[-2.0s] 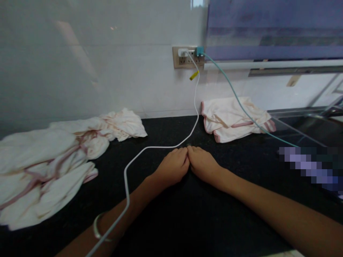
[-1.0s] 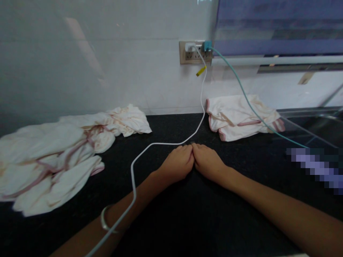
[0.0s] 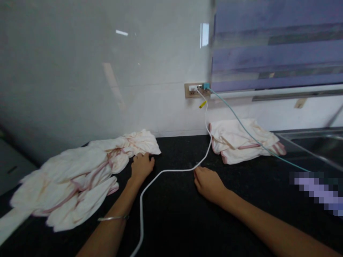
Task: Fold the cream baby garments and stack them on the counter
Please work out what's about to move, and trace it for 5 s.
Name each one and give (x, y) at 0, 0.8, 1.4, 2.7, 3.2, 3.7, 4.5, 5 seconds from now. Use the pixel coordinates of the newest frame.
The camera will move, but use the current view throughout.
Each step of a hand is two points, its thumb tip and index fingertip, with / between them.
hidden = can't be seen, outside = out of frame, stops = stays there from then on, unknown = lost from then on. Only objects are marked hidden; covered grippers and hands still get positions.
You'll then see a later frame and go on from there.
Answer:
cream pants with pink cuffs: (141, 143) (143, 145) (155, 148) (174, 159) (181, 188) (182, 196) (174, 183) (175, 186)
left hand: (151, 158)/(148, 157) (155, 157)/(154, 156) (177, 161)/(179, 159) (184, 164)/(184, 161) (198, 182)/(189, 190) (198, 185)/(182, 197) (172, 158)/(170, 160) unknown
right hand: (197, 177)/(195, 175) (196, 176)/(195, 177) (197, 177)/(195, 176) (188, 185)/(191, 188) (199, 167)/(199, 165) (191, 174)/(193, 179) (190, 179)/(186, 184) (191, 185)/(190, 183)

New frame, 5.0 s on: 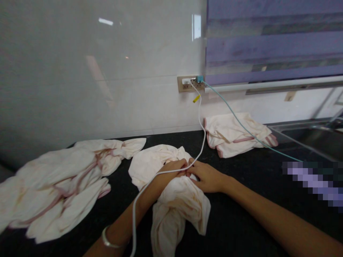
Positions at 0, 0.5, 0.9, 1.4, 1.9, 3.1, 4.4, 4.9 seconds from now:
cream pants with pink cuffs: (170, 184) (179, 186) (183, 184) (184, 186) (184, 179) (163, 182) (168, 181) (168, 185)
right hand: (188, 182)/(187, 180) (199, 161)/(203, 166) (202, 158)/(203, 164) (199, 162)/(201, 146) (207, 152)/(205, 154) (209, 150)/(206, 150) (202, 149)/(200, 149) (203, 149)/(202, 155)

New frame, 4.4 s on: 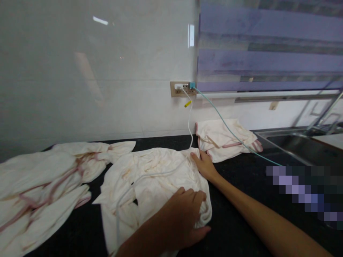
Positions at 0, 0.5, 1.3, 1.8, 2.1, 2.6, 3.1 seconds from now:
cream pants with pink cuffs: (155, 187) (156, 191) (186, 191) (217, 194) (222, 195) (223, 197) (218, 200)
left hand: (207, 233)/(206, 206) (213, 236)/(206, 229) (285, 241)/(278, 231) outside outside (302, 232)/(285, 207) (184, 183)/(180, 176)
right hand: (192, 153)/(191, 154) (193, 154)/(192, 159) (233, 152)/(231, 149) (275, 150)/(276, 150) (283, 150)/(281, 149) (288, 156)/(291, 156) (286, 159)/(291, 161)

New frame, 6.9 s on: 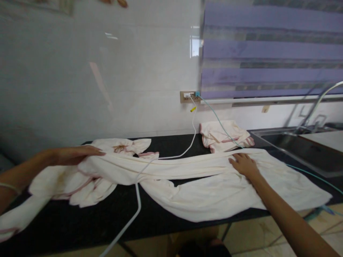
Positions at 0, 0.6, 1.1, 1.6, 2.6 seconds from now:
cream pants with pink cuffs: (201, 184) (201, 185) (204, 185) (204, 181) (212, 178)
right hand: (231, 160)/(232, 157) (232, 160)/(233, 157) (226, 160)/(232, 150) (228, 159)/(226, 157) (226, 156)/(224, 157)

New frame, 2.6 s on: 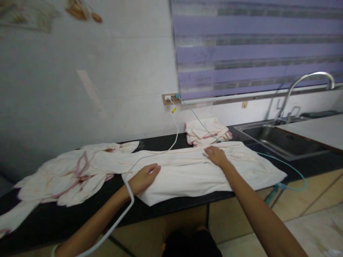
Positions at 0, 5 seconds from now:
cream pants with pink cuffs: (190, 171) (175, 177)

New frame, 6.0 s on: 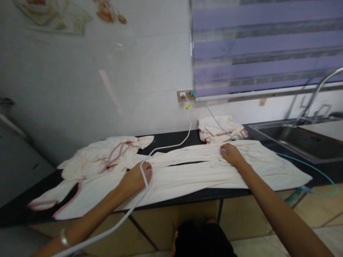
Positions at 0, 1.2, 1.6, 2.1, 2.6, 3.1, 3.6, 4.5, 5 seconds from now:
left hand: (150, 172)/(150, 171) (198, 157)/(192, 149) (189, 154)/(184, 152) (191, 155)/(185, 151) (160, 145)/(159, 148) (162, 141)/(161, 139) (180, 159)/(180, 153) unknown
right hand: (222, 151)/(220, 150) (220, 152)/(218, 150) (221, 150)/(221, 148) (218, 154)/(221, 148) (221, 150)/(222, 147) (224, 149)/(224, 149) (221, 147)/(222, 146) (222, 142)/(223, 142) (218, 148)/(217, 147)

